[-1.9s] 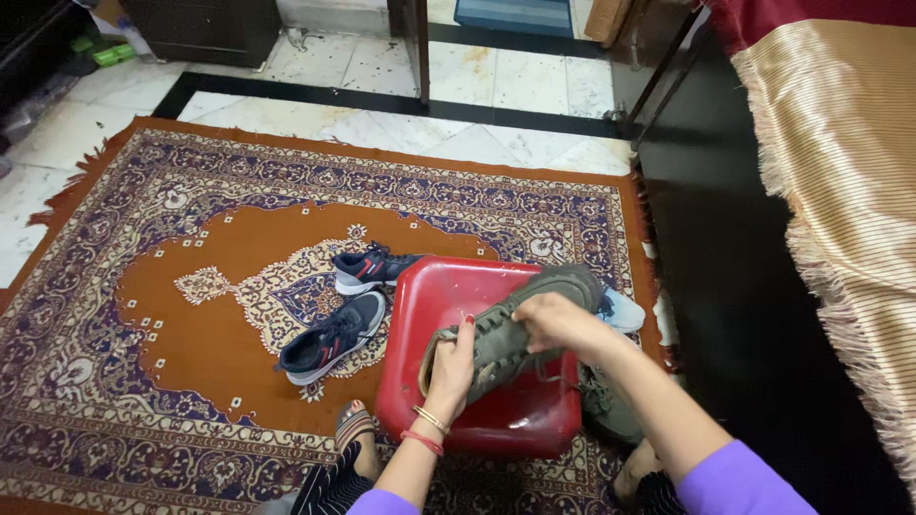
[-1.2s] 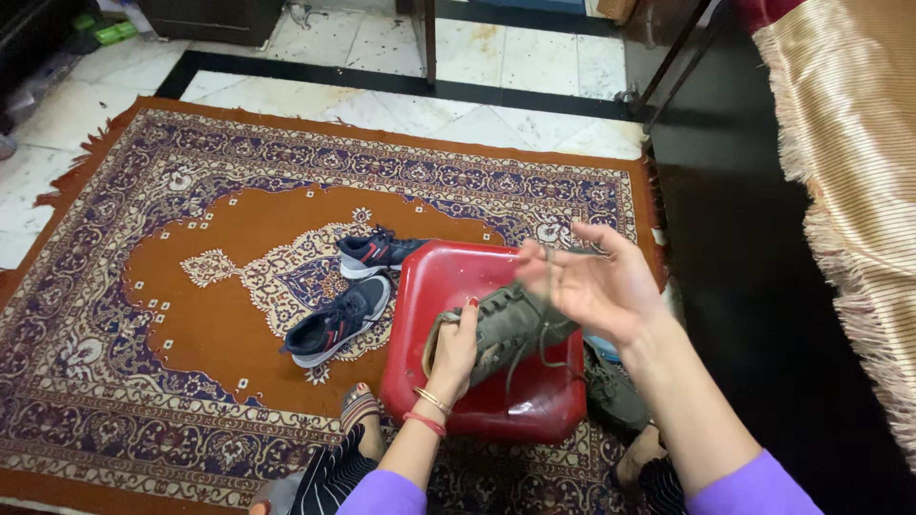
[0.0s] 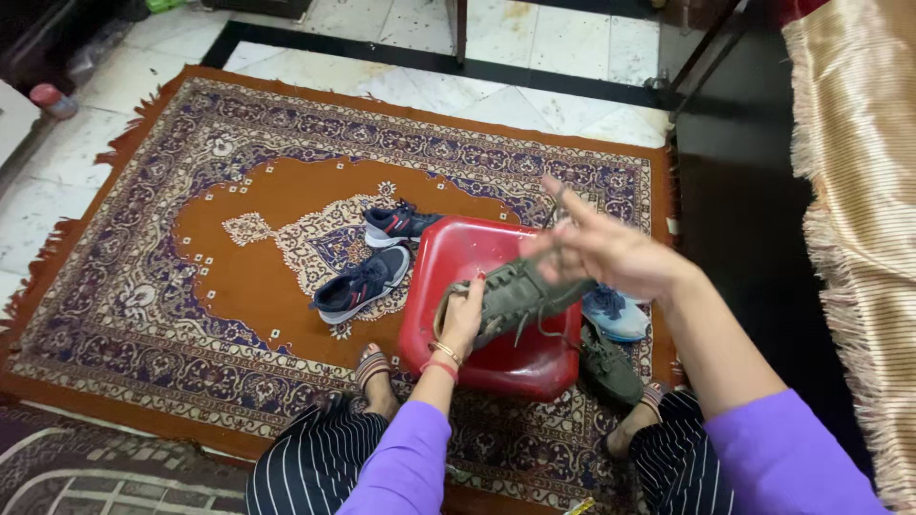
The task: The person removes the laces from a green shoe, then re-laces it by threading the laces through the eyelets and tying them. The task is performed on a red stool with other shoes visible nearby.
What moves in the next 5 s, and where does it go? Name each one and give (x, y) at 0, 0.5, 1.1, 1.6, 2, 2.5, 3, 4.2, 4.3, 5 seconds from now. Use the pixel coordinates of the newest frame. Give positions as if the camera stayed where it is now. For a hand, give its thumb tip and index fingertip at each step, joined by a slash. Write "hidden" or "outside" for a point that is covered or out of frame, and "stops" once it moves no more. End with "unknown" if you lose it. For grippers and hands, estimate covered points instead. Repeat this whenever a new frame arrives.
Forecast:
olive green shoe: (512, 298) (519, 284) (517, 277) (519, 280) (518, 277) (522, 268) (518, 273) (513, 267) stops
olive green shoelace: (532, 283) (539, 254) (544, 228) (528, 264) (506, 268) (521, 261) (522, 266) (515, 266) stops
left hand: (478, 276)/(489, 294) (470, 272)/(483, 281) (471, 270)/(482, 280) (476, 271)/(490, 285) (483, 269)/(495, 283) (482, 265)/(493, 272) (485, 263)/(490, 277) (468, 254)/(482, 263) (466, 255)/(479, 261) (461, 260)/(475, 258)
right hand: (567, 213)/(546, 194) (560, 210)/(549, 222) (603, 171)/(599, 175) (560, 224)/(561, 216) (533, 267)/(542, 270) (545, 273)/(547, 264) (546, 266)/(546, 275) (541, 300)/(535, 294) (530, 305)/(526, 295) (533, 284)/(535, 286)

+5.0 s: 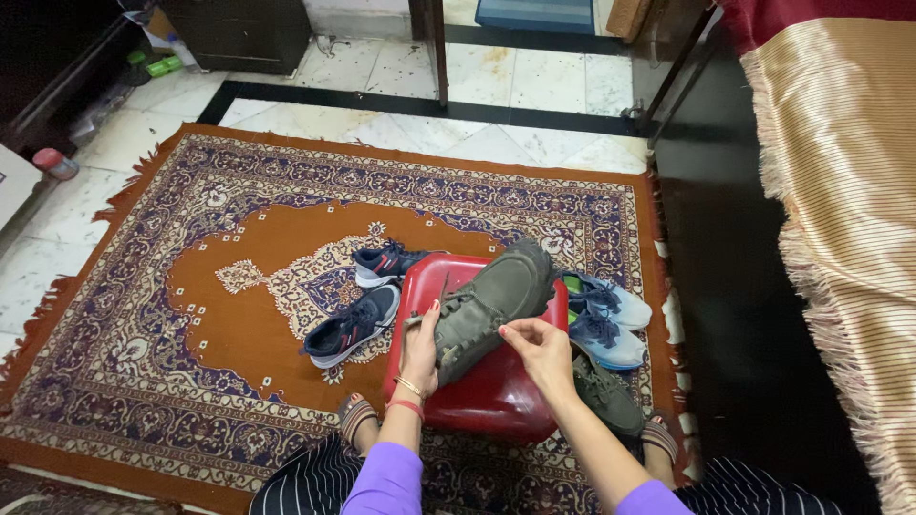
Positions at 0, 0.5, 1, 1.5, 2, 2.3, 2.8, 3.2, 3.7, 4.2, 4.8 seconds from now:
olive green shoe: (481, 308) (480, 309) (495, 320) (494, 320) (497, 327) (496, 327) (497, 320) (506, 319) (511, 310) (523, 317) (525, 318)
olive green shoelace: (484, 309) (485, 312) (488, 306) (502, 305) (499, 303) (507, 301) (629, 211) (669, 180) (752, 166) (534, 299) (536, 299)
left hand: (432, 307)/(447, 303) (430, 307)/(448, 307) (459, 320)/(474, 325) (465, 326)/(473, 322) (461, 318)/(473, 323) (459, 319)/(471, 322) (462, 318)/(471, 322) (474, 313)/(479, 324) (477, 305)/(482, 318) (501, 307)/(501, 313) (508, 307)/(506, 313)
right hand: (503, 328)/(507, 328) (508, 328)/(509, 324) (495, 313)/(500, 303) (545, 297)/(539, 301) (511, 283)/(512, 278) (536, 279)/(536, 273) (725, 89)/(725, 106) (815, 0)/(808, 20) (822, 53)/(824, 98) (557, 307)/(551, 287) (547, 302)/(552, 297)

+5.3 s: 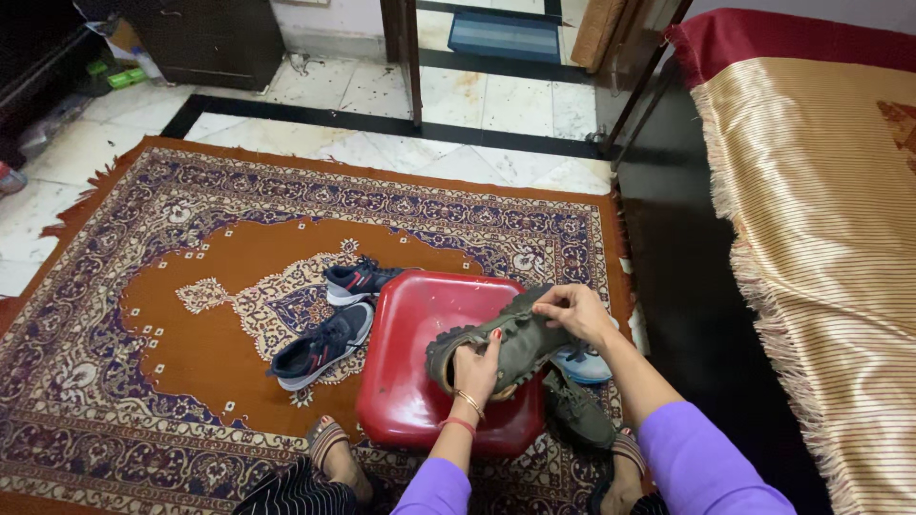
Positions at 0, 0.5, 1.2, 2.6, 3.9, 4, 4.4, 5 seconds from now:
olive green shoe: (507, 343) (506, 343) (510, 340) (499, 324) (495, 326) (494, 326) (493, 329) (495, 340)
olive green shoelace: (524, 318) (523, 317) (521, 323) (512, 302) (504, 291) (504, 290) (499, 306) (504, 311)
left hand: (498, 332)/(496, 341) (499, 331)/(499, 337) (503, 331)/(500, 331) (489, 313)/(468, 325) (487, 304)/(488, 298) (487, 304)/(487, 298) (486, 309)/(485, 305) (494, 320)/(495, 314)
right hand: (538, 307)/(537, 307) (538, 310)/(539, 309) (529, 323)/(532, 312) (523, 301)/(523, 297) (512, 285)/(512, 284) (512, 284)/(512, 284) (510, 311)/(513, 306) (513, 309)/(512, 306)

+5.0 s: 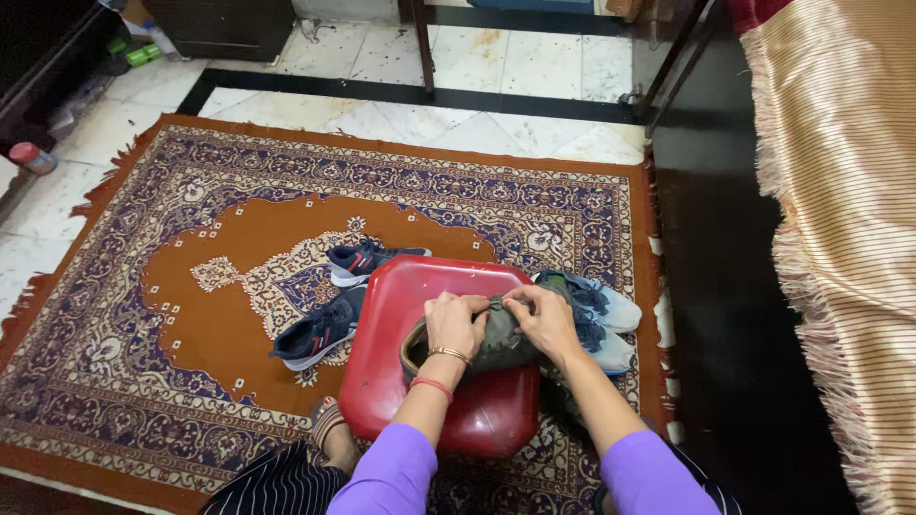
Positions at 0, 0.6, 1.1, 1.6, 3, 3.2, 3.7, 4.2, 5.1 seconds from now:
olive green shoelace: (497, 303) (500, 303) (498, 302) (498, 300) (491, 292) (492, 292) (493, 304) (500, 294) (510, 332)
left hand: (486, 313)/(488, 306) (493, 306)/(488, 303) (499, 317)/(490, 297) (500, 309)/(494, 299) (492, 298)/(482, 291) (492, 300)/(481, 293) (491, 305)/(488, 303) (491, 310)/(486, 304) (501, 359)/(499, 331)
right hand: (506, 302)/(506, 298) (509, 302)/(510, 300) (509, 314)/(508, 310) (507, 302)/(505, 297) (494, 280)/(497, 280) (493, 281)/(497, 282) (499, 305)/(500, 297) (509, 292)/(509, 288) (527, 352)/(520, 328)

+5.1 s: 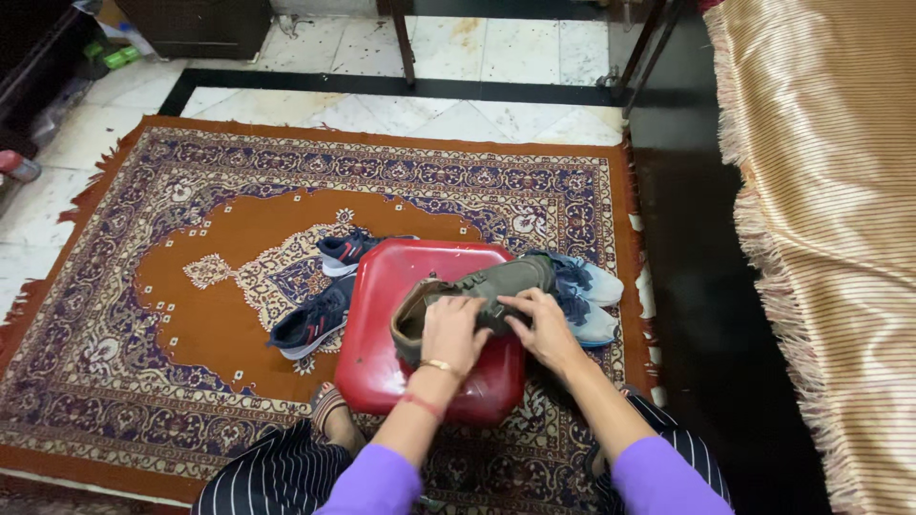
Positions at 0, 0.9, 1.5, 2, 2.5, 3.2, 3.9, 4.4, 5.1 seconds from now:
olive green shoe: (472, 305) (471, 308) (472, 305) (471, 305) (468, 308) (454, 304) (459, 307) stops
olive green shoelace: (494, 303) (501, 308) (497, 305) (497, 304) (497, 305) (497, 300) (504, 312) (505, 306) (522, 300)
left hand: (486, 329)/(482, 302) (496, 324)/(490, 312) (490, 312)/(487, 310) (491, 312)/(485, 307) (493, 310)/(485, 305) (487, 312)/(486, 304) (497, 318)/(483, 316) stops
right hand: (510, 321)/(503, 299) (512, 314)/(514, 307) (506, 314)/(508, 300) (507, 311)/(510, 302) (509, 309)/(511, 301) (505, 303)/(508, 302) (514, 304)/(509, 318) (514, 309)/(511, 295) (575, 288)/(563, 273)

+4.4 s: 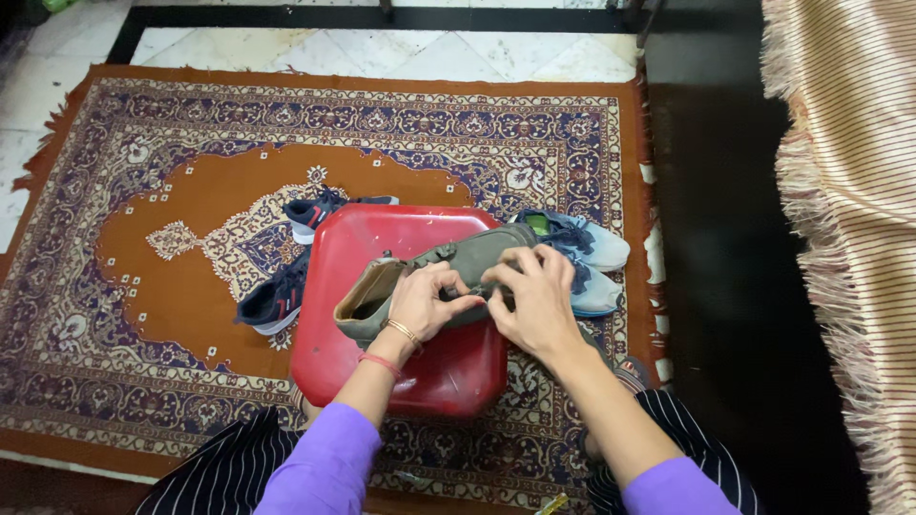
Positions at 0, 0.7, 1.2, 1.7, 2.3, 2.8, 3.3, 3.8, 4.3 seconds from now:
olive green shoelace: (484, 293) (505, 284) (485, 283) (452, 180) (226, 120) (34, 167) (109, 252) (190, 286) (68, 375)
left hand: (480, 304)/(459, 298) (473, 305)/(462, 297) (470, 310)/(463, 277) (382, 198)/(402, 215) outside outside/(14, 176) (133, 264)/(125, 270) (164, 294)/(167, 292) (105, 302)/(117, 283)
right hand: (495, 295)/(492, 279) (570, 267)/(556, 249) (508, 276)/(503, 270) (733, 64)/(734, 51) (311, 149)/(304, 157) (171, 109)/(160, 139) (127, 213)/(117, 223) (203, 257)/(203, 261) (348, 324)/(344, 293)

